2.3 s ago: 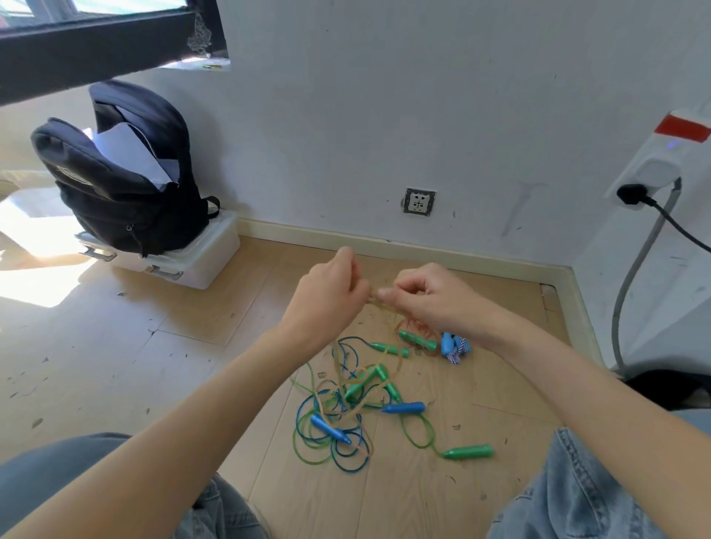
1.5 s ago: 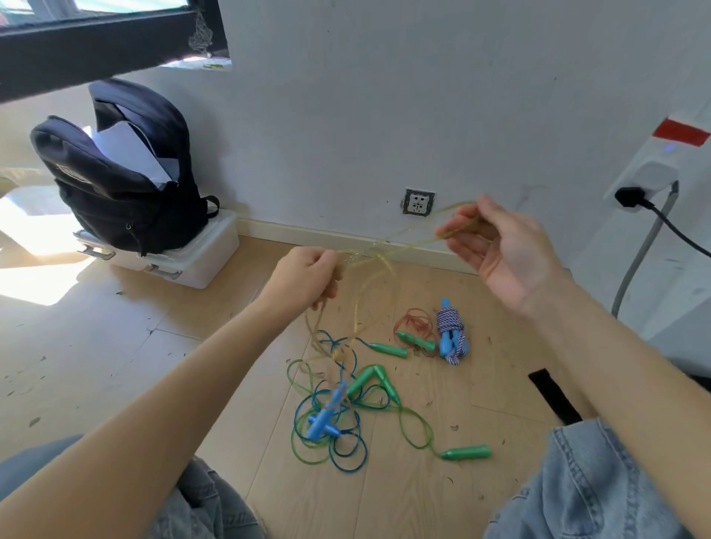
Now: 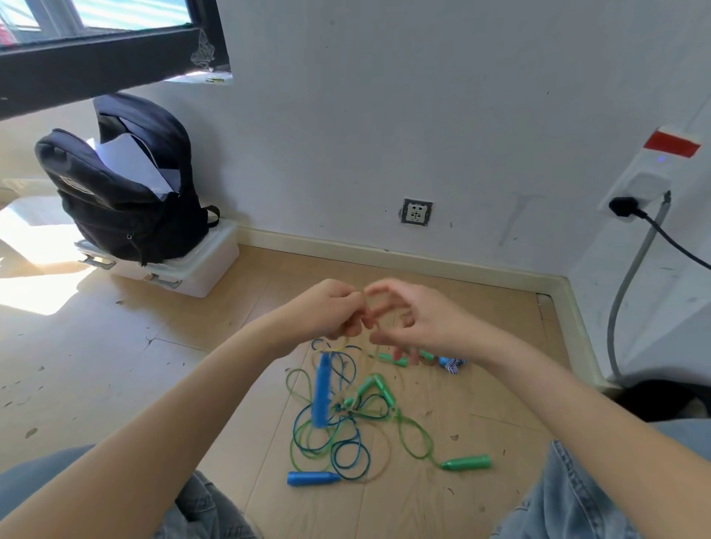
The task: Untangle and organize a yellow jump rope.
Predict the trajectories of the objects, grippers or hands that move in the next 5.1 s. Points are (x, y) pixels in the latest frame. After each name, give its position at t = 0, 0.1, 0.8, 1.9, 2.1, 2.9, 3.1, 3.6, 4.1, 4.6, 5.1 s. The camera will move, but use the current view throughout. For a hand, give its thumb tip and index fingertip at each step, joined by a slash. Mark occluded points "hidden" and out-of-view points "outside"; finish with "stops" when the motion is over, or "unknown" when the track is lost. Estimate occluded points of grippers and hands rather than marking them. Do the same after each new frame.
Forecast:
yellow jump rope with blue handles: (339, 383) (360, 382) (349, 363) (346, 402) (360, 395) (360, 384) (396, 376) (353, 342) (348, 371) (380, 362) (371, 353)
left hand: (361, 301)/(371, 325) (365, 307)/(379, 328) (361, 274)/(378, 291) (365, 342)/(370, 360) (368, 349)/(367, 364) (373, 329)/(377, 346) (376, 332)/(375, 347) (363, 336)/(359, 369) (368, 274)/(392, 291) (344, 300)/(336, 281) (352, 313)/(355, 334)
right hand: (369, 343)/(359, 299) (371, 331)/(369, 317) (394, 339)/(397, 299) (367, 381)/(360, 361) (379, 317)/(386, 328) (378, 354)/(380, 343) (390, 316)/(393, 321) (439, 247)/(435, 243) (364, 326)/(363, 336) (422, 267)/(411, 278) (431, 264)/(416, 267)

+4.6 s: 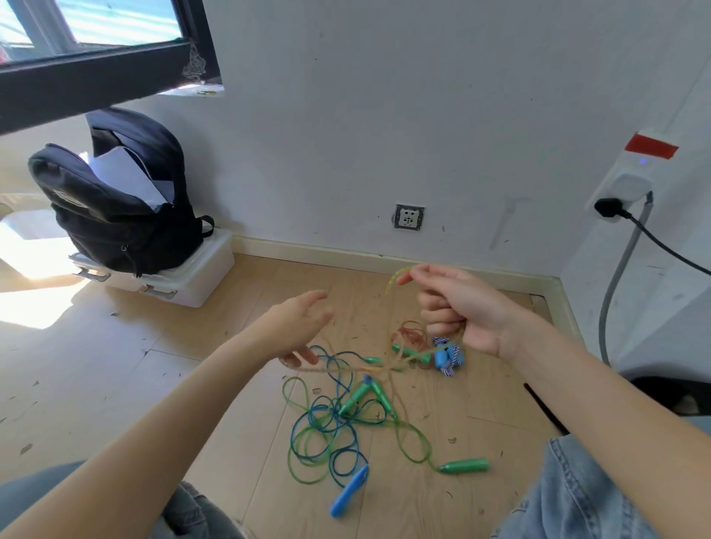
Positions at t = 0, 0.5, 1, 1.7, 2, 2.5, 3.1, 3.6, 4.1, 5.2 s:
yellow jump rope with blue handles: (372, 367) (363, 358) (359, 310) (395, 353) (396, 354) (362, 344) (376, 372) (390, 358) (378, 352) (371, 364)
left hand: (335, 306)/(328, 287) (344, 319)/(347, 339) (308, 317)/(298, 317) (332, 312)/(340, 282) (390, 342)/(399, 323) (318, 331)/(318, 345) (379, 330)/(354, 322) (364, 312)/(388, 313) (312, 305)/(322, 299) (387, 356)/(393, 358)
right hand: (410, 271)/(400, 283) (419, 268)/(405, 272) (422, 255)/(413, 275) (390, 284)/(403, 306) (407, 260)/(412, 277) (426, 276)/(434, 290) (376, 338)/(384, 350) (397, 364)/(405, 368) (413, 383)/(427, 370) (382, 282)/(386, 303)

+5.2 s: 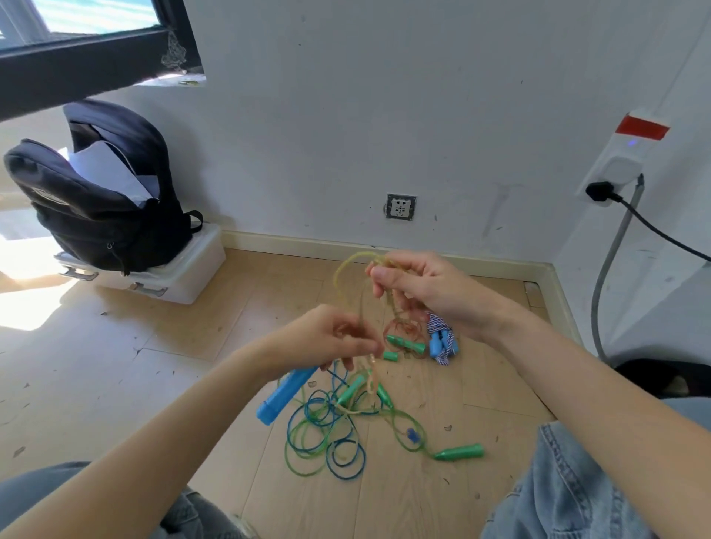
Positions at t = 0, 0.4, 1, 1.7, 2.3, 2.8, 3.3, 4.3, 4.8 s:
yellow jump rope with blue handles: (361, 356) (324, 373) (378, 335) (346, 320) (342, 350) (351, 343) (346, 368) (378, 323) (360, 338)
left hand: (378, 348)/(384, 349) (366, 305)/(372, 333) (370, 338)/(357, 345) (336, 311)/(343, 332) (333, 265)/(347, 283) (303, 267)/(319, 283) (341, 263)/(364, 277) (367, 290)/(388, 316) (374, 313)/(381, 312)
right hand: (370, 272)/(374, 294) (388, 322)/(394, 287) (396, 255)/(383, 275) (411, 261)/(405, 260) (360, 322)/(361, 329) (395, 319)/(407, 329) (350, 353)/(342, 329) (367, 312)/(353, 243) (360, 276)/(351, 279)

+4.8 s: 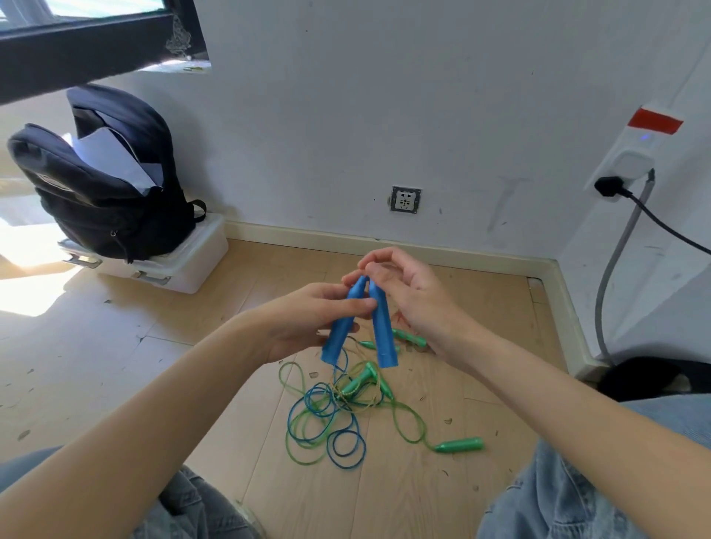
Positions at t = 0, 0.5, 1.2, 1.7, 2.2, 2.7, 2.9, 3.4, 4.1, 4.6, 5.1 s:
yellow jump rope with blue handles: (364, 328) (351, 346) (349, 345) (324, 361) (372, 350) (333, 360) (340, 388) (340, 387) (337, 367) (363, 352) (295, 358)
left hand: (379, 304)/(386, 303) (370, 305)/(379, 326) (327, 362)/(325, 368) (341, 338)/(341, 357) (364, 348)/(378, 344) (346, 326)/(351, 343) (378, 332)/(378, 354) (380, 334)/(381, 355) (370, 302)/(373, 320) (384, 322)/(388, 304) (307, 266)/(304, 296)
right hand: (366, 266)/(357, 269) (389, 326)/(391, 331) (387, 327)/(410, 342) (375, 324)/(388, 341) (375, 311)/(402, 336) (408, 324)/(433, 340) (359, 326)/(386, 346) (360, 339)/(378, 351) (386, 326)/(385, 325) (391, 254)/(381, 269) (434, 270)/(435, 285)

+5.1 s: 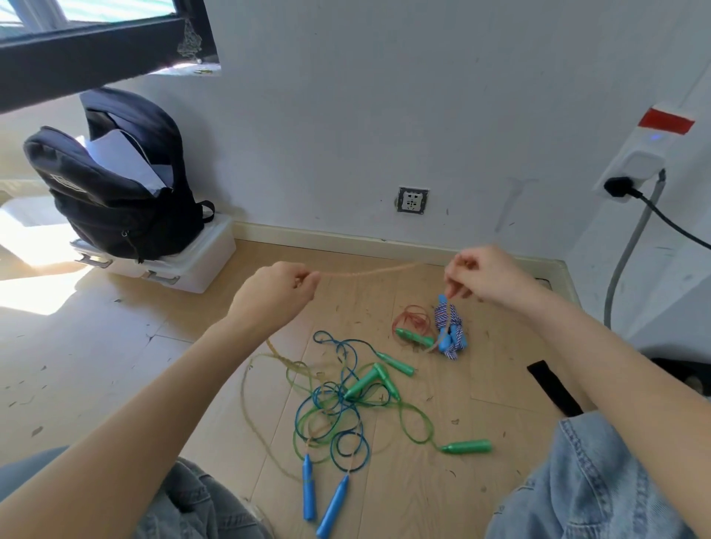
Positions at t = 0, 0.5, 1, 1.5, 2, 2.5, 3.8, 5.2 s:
yellow jump rope with blue handles: (306, 356) (366, 384) (327, 419) (334, 415) (330, 417) (334, 411) (344, 404) (359, 365)
left hand: (317, 266)/(314, 295) (411, 348)/(430, 347) (376, 334)/(376, 360) (378, 338)/(380, 362) (378, 340)/(374, 367) (373, 339)/(375, 362) (372, 336)/(378, 357) (369, 318)/(372, 333)
right hand: (443, 269)/(444, 284) (407, 232)/(380, 231) (386, 314)/(367, 301) (379, 345)/(381, 353) (382, 353)/(366, 336) (376, 353)/(361, 329) (384, 340)/(375, 333) (458, 252)/(448, 251)

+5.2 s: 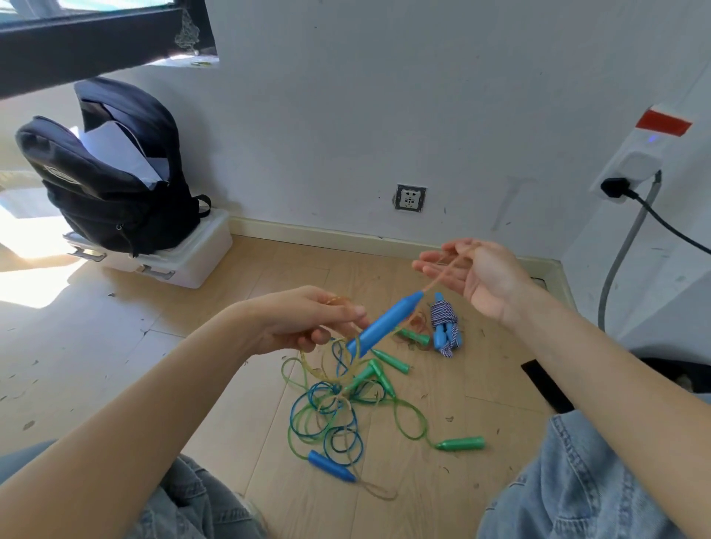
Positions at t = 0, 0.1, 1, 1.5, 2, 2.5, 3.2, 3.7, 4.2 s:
yellow jump rope with blue handles: (355, 361) (357, 361) (354, 395) (338, 397) (344, 406) (354, 391) (349, 394) (358, 394) (362, 376)
left hand: (366, 314)/(369, 330) (356, 305)/(357, 322) (377, 327)/(383, 338) (374, 342)/(378, 356) (374, 342)/(379, 353) (371, 336)/(377, 347) (370, 340)/(378, 354) (378, 339)/(385, 352) (370, 338)/(378, 356)
right hand: (456, 250)/(445, 248) (452, 251)/(442, 247) (382, 325)/(386, 331) (376, 341)/(369, 340) (385, 327)/(376, 331) (407, 293)/(400, 302) (432, 318)/(411, 304) (383, 335)/(381, 339) (417, 301)/(421, 305)

